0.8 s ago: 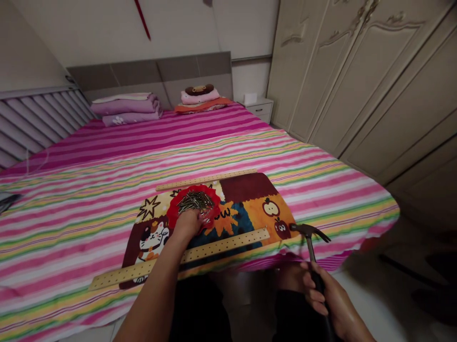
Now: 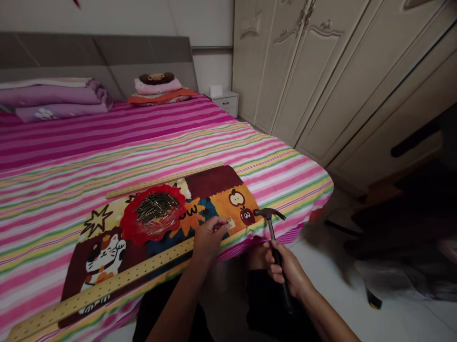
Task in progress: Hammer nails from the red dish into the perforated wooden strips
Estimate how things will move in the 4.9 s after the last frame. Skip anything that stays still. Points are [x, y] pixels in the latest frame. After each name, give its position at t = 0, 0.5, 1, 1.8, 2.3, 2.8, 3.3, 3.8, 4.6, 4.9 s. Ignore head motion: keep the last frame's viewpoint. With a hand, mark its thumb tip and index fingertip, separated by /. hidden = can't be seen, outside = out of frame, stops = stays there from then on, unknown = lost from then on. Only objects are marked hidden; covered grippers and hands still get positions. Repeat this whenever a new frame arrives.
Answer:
claw hammer: [273, 237] [273, 237] [254, 243] [271, 235] [271, 234] [271, 234] [273, 236] [274, 236] [269, 233] [260, 234]
left hand: [227, 224]/[227, 225] [229, 224]/[231, 224] [228, 225]/[231, 227] [163, 228]/[166, 228] [160, 223]/[162, 225] [160, 222]/[163, 225] [203, 226]/[205, 222] [223, 219]/[224, 217] [225, 222]/[229, 225] [224, 222]/[228, 225]
right hand: [270, 239]/[265, 245] [271, 238]/[266, 244] [259, 265]/[257, 271] [269, 240]/[265, 246] [269, 240]/[265, 245] [271, 238]/[266, 245] [272, 237]/[266, 244] [273, 236]/[267, 243] [267, 242]/[263, 248] [261, 244]/[260, 251]

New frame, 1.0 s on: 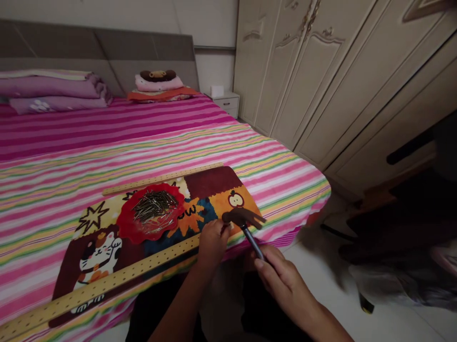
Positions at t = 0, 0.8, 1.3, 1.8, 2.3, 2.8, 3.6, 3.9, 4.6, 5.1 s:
claw hammer: [253, 245] [270, 237] [269, 236] [269, 236] [271, 238] [272, 238] [268, 235] [259, 236] [268, 234] [268, 234]
left hand: [227, 225]/[229, 228] [160, 227]/[164, 227] [157, 222]/[160, 224] [158, 221]/[160, 224] [202, 226]/[203, 222] [221, 219]/[223, 218] [224, 222]/[227, 225] [223, 222]/[227, 226] [152, 229]/[156, 229] [150, 229]/[154, 232]
right hand: [257, 267]/[256, 273] [268, 242]/[263, 248] [267, 242]/[262, 247] [269, 240]/[264, 247] [270, 239]/[264, 246] [271, 238]/[265, 245] [266, 244]/[261, 249] [260, 246]/[259, 253] [265, 238]/[261, 244] [266, 238]/[261, 244]

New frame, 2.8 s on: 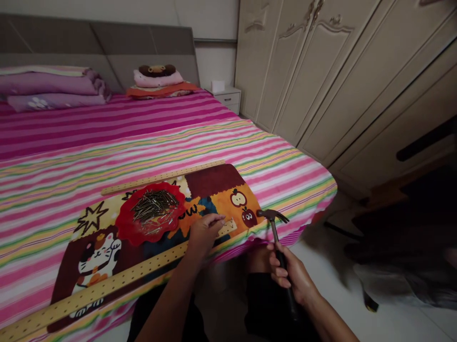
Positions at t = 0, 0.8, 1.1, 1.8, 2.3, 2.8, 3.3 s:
claw hammer: [276, 239] [273, 238] [263, 239] [272, 235] stops
left hand: [224, 220]/[225, 218] [226, 223]/[230, 226] [225, 223]/[229, 227] [153, 230]/[157, 231] [150, 230]/[154, 234] [163, 217]/[163, 215] [224, 229]/[225, 230]
right hand: [276, 240]/[269, 247] [271, 247]/[266, 252] [265, 250]/[263, 256] [270, 240]/[265, 246] [270, 239]/[265, 245] stops

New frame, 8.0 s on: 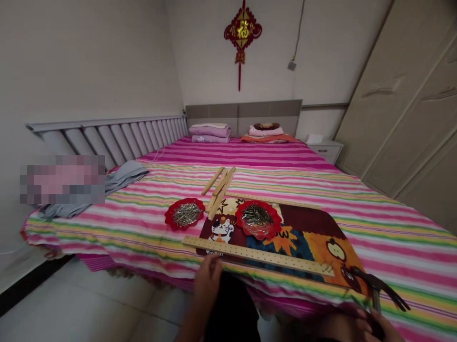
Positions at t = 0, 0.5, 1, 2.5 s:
red scalloped dish: [185, 214] [185, 214] [191, 204] [260, 210]
pile of silver nails: [186, 215] [186, 215] [193, 205] [261, 222]

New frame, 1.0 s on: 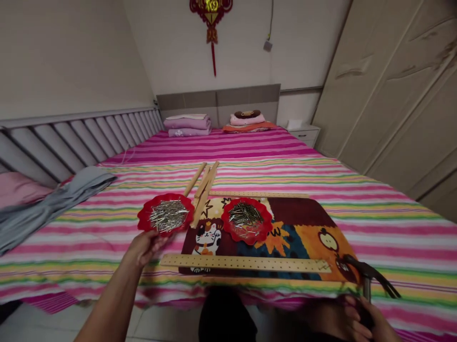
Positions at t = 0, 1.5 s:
red scalloped dish: [166, 215] [247, 211]
pile of silver nails: [169, 216] [250, 225]
left hand: [159, 233]/[159, 227] [228, 212]/[233, 204]

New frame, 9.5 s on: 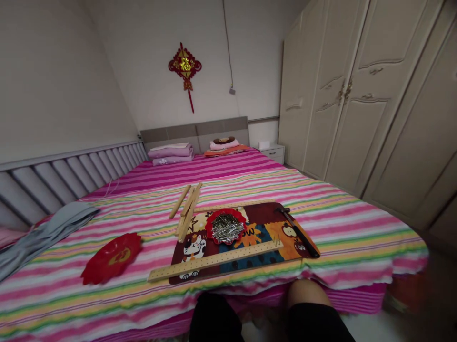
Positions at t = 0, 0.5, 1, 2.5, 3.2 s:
claw hammer: [298, 228] [298, 228] [298, 228] hidden [309, 240]

